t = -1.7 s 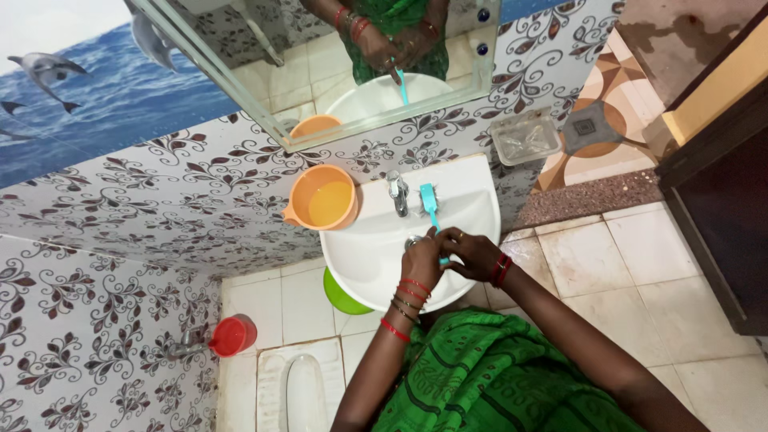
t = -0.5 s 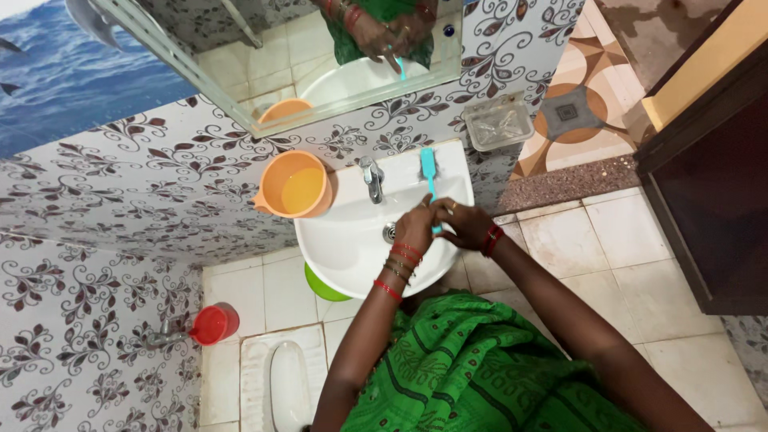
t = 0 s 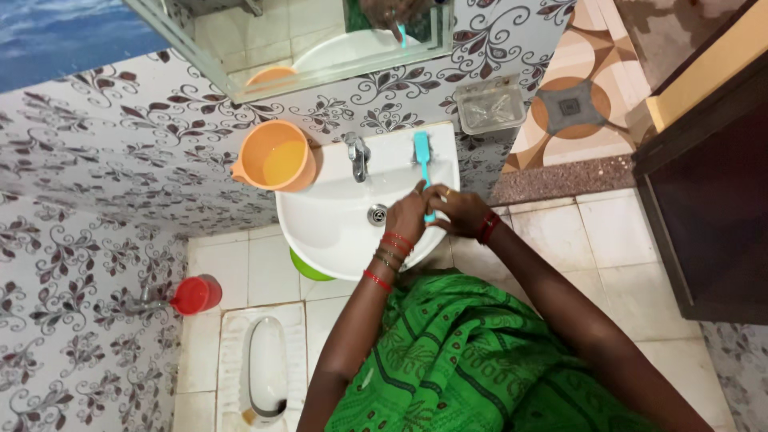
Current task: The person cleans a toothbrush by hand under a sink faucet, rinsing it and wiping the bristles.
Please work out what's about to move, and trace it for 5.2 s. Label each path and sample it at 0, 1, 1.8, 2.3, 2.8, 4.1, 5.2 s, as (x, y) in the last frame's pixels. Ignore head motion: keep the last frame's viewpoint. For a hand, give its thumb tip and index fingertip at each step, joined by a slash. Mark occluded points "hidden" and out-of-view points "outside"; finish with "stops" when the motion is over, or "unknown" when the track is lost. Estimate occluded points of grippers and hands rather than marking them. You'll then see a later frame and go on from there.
turquoise scrub brush: (426, 174) (429, 177) (437, 167) (432, 167) (378, 247) (388, 252) (398, 257)
left hand: (427, 219)/(433, 192) (431, 224)/(436, 199) (436, 211)/(442, 181) (440, 218)/(439, 185) (401, 275)/(390, 260) (401, 280)/(400, 257) (397, 284)/(398, 258)
right hand: (430, 224)/(435, 212) (432, 231)/(439, 215) (434, 220)/(440, 204) (430, 221)/(433, 204) (398, 279)/(396, 268) (394, 286)/(396, 273) (393, 290)/(396, 277)

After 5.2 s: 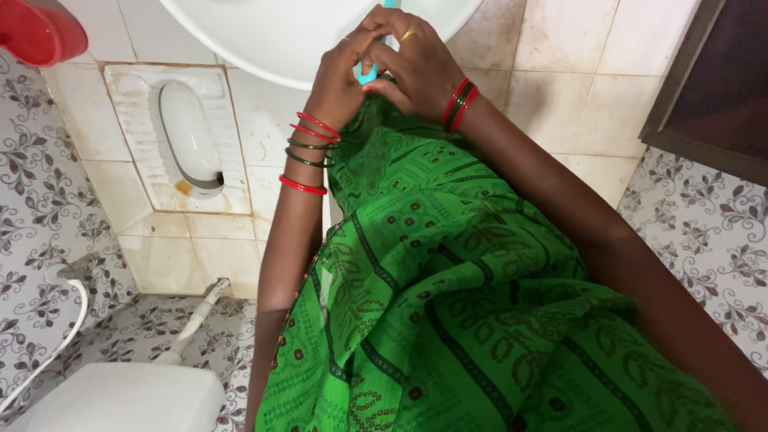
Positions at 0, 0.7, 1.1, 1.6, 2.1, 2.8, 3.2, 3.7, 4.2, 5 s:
turquoise scrub brush: (382, 24) (308, 30) (379, 31) (379, 30) (381, 20) (320, 20) (378, 36) (379, 41) (396, 43) (311, 96)
left hand: (375, 72)/(380, 25) (339, 79)/(341, 38) (362, 85)/(368, 48) (363, 96)/(366, 75) (369, 88)/(371, 49) (347, 78)/(357, 52) (362, 99)/(365, 88) (378, 111)/(385, 71) (394, 110)/(401, 74) (347, 120)/(346, 108)
right hand: (369, 89)/(376, 67) (351, 102)/(351, 76) (355, 114)/(371, 83) (352, 112)/(361, 91) (357, 105)/(351, 78) (357, 117)/(359, 94) (362, 124)/(357, 93) (361, 127)/(365, 107) (378, 132)/(380, 115) (364, 145)/(362, 130)

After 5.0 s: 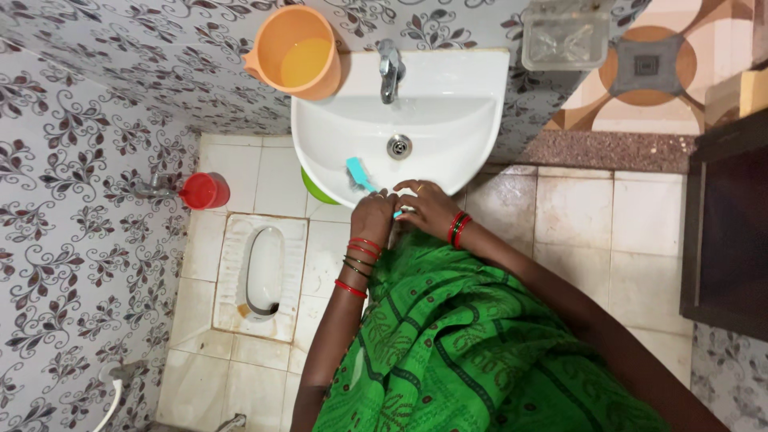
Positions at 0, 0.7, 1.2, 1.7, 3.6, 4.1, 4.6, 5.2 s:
turquoise scrub brush: (372, 188) (427, 160) (426, 112) (430, 119) (458, 178) (388, 169) (391, 167) (381, 175)
left hand: (391, 211)/(392, 202) (406, 201)/(417, 183) (426, 155)/(432, 145) (433, 168)/(437, 144) (451, 190)/(454, 178) (404, 203)/(412, 194) (399, 199)/(407, 194) (400, 211)/(404, 193)
right hand: (400, 218)/(400, 209) (406, 213)/(407, 190) (425, 163)/(425, 142) (428, 169)/(426, 152) (460, 185)/(459, 176) (409, 213)/(410, 202) (406, 211)/(406, 197) (403, 216)/(399, 204)

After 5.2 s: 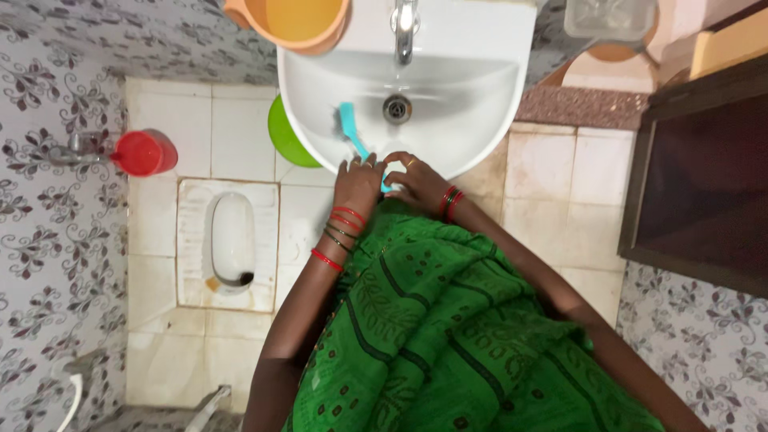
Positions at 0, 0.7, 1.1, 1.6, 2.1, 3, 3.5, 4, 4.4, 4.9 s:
turquoise scrub brush: (361, 149) (393, 150) (361, 141) (355, 138) (358, 156) (410, 165) (411, 159) (414, 164) (365, 155) (355, 145)
left hand: (382, 188)/(386, 167) (394, 187)/(401, 172) (383, 177)/(388, 162) (373, 178)/(381, 163) (374, 186)/(378, 170) (389, 195)/(384, 186) (391, 192)/(379, 184) (395, 193)/(385, 186) (381, 183)/(382, 175) (374, 179)/(380, 164)
right hand: (391, 196)/(386, 182) (392, 192)/(390, 177) (389, 190)/(387, 174) (386, 194)/(380, 174) (382, 196)/(380, 183) (378, 206)/(385, 190) (384, 196)/(385, 185) (386, 196)/(385, 184) (383, 194)/(384, 182) (381, 193)/(383, 180)

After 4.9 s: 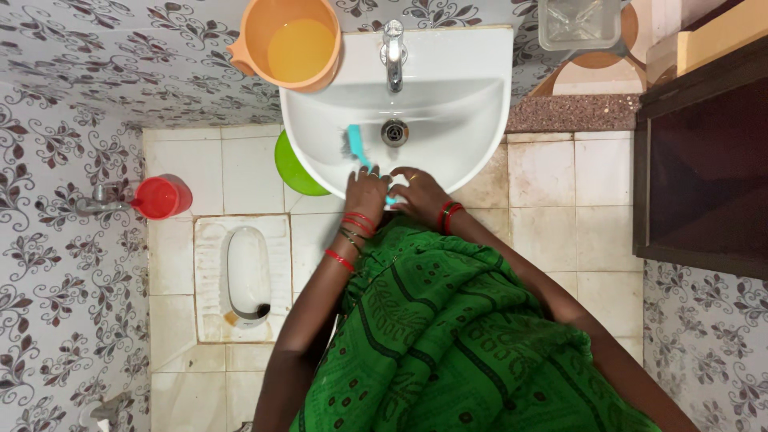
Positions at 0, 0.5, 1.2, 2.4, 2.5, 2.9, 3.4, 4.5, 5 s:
turquoise scrub brush: (366, 164) (372, 164) (406, 175) (429, 164) (407, 163) (440, 155) (435, 164) (432, 162) (441, 160)
left hand: (386, 195)/(391, 181) (390, 191)/(395, 178) (408, 198)/(409, 180) (416, 198)/(420, 178) (411, 205)/(412, 183) (423, 194)/(428, 173) (421, 198)/(424, 177) (418, 203)/(422, 183) (428, 201)/(437, 169)
right hand: (393, 209)/(395, 196) (402, 206)/(400, 193) (407, 202)/(407, 190) (407, 201)/(412, 188) (410, 204)/(411, 192) (414, 194)/(418, 183) (412, 198)/(416, 189) (414, 202)/(420, 191) (421, 193)/(426, 182)

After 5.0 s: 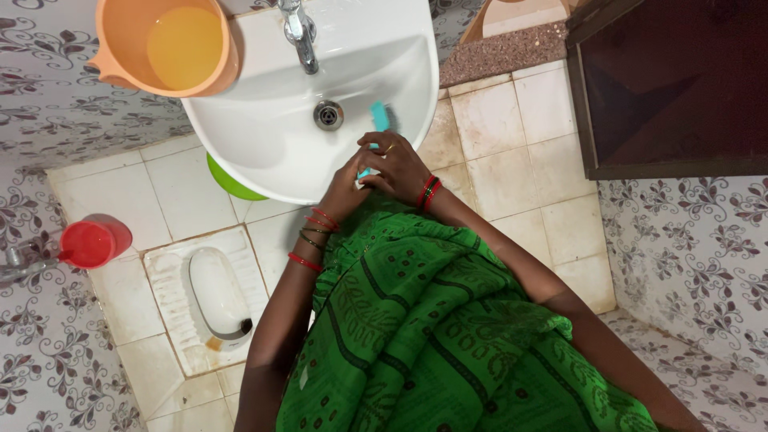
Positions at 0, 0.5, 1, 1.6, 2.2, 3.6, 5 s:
turquoise scrub brush: (376, 142) (379, 139) (380, 140) (375, 135) (370, 150) (344, 130) (349, 154)
left hand: (374, 188)/(375, 151) (368, 188)/(365, 152) (369, 185)/(365, 173) (366, 177)/(366, 157) (357, 187)/(352, 175) (359, 160)/(350, 135) (359, 181)/(353, 167)
right hand: (363, 183)/(365, 170) (359, 185)/(361, 172) (360, 187)/(363, 173) (362, 175)/(363, 164) (355, 186)/(357, 169) (347, 162)/(343, 150) (354, 180)/(352, 169)

